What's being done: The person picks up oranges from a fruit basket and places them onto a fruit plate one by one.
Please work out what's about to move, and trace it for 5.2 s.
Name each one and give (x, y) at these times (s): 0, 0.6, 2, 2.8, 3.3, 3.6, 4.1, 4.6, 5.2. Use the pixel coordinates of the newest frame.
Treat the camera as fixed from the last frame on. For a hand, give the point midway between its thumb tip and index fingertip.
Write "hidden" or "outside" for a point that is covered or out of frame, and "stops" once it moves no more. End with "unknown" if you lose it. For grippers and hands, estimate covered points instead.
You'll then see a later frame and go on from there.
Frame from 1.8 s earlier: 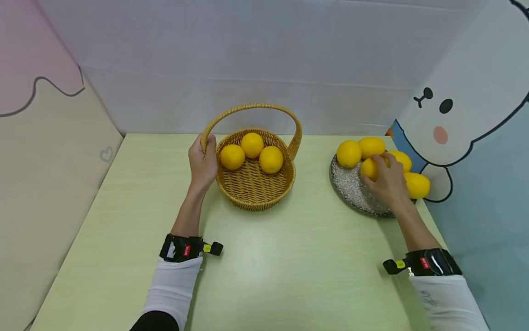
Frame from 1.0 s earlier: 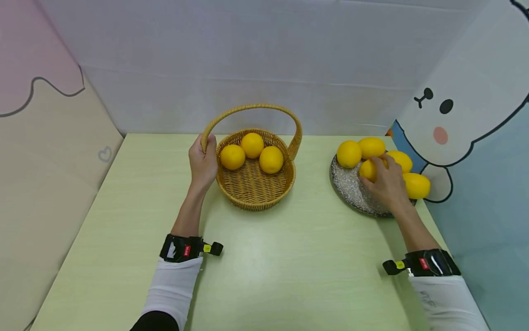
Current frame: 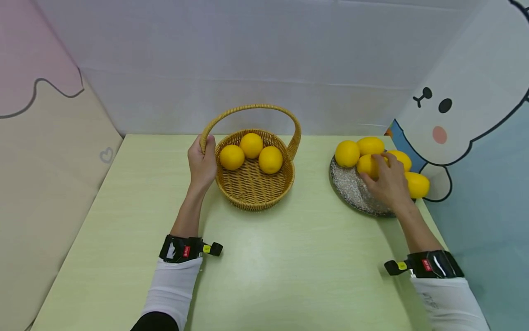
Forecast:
right hand: (367, 166) (377, 159) (337, 160) (307, 165) (289, 167) (278, 168) (266, 162) (261, 161) (261, 165)

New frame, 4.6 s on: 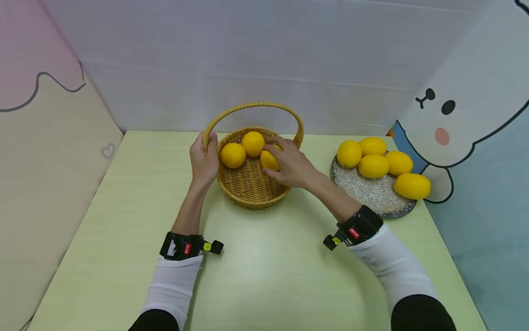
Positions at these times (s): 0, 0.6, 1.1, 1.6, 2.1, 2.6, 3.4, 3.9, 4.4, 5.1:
yellow citrus fruit: (272, 158) (272, 158) (271, 159) (270, 159) (269, 159) (264, 160) (262, 161) (261, 164) (265, 166) (298, 171)
right hand: (263, 159) (263, 163) (263, 161) (262, 163) (260, 162) (255, 163) (253, 165) (253, 168) (257, 171) (289, 175)

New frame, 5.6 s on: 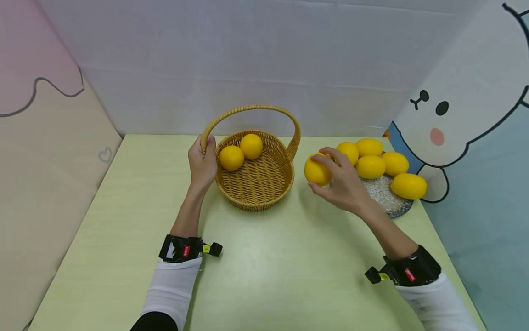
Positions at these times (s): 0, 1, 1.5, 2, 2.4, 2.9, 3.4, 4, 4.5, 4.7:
yellow citrus fruit: (319, 170) (359, 176) (378, 184) (384, 196) (384, 201) stops
right hand: (311, 172) (351, 174) (369, 183) (377, 195) (377, 202) (378, 201) (378, 199) (379, 192) (383, 183) (380, 182)

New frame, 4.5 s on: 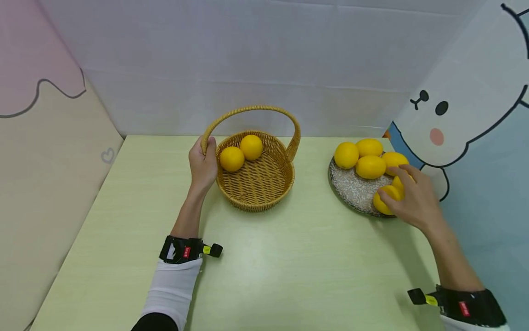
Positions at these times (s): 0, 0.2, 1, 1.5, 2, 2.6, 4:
right hand: (383, 183) (380, 182) (323, 177) (291, 178) (261, 182) (245, 166) (241, 154)

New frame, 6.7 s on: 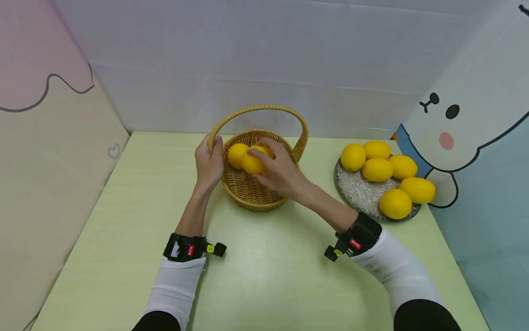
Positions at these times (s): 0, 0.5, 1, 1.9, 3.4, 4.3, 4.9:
yellow citrus fruit: (255, 160) (267, 169) (290, 174) (334, 173) (371, 192) (373, 196) (374, 196)
right hand: (251, 164) (262, 174) (285, 178) (329, 177) (363, 197) (364, 200) (359, 195)

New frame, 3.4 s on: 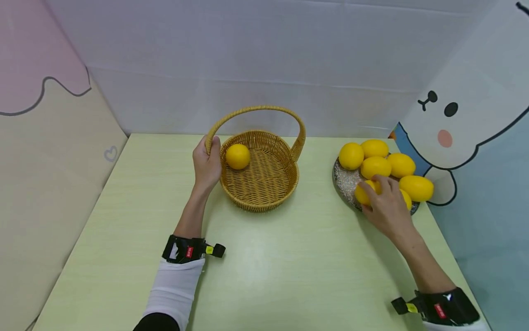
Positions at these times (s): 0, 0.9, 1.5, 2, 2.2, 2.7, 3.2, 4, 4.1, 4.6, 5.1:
right hand: (361, 196) (363, 200) (357, 194) (356, 193) (355, 193) (338, 189) (313, 187) (281, 191) (277, 190) (255, 185) (243, 178)

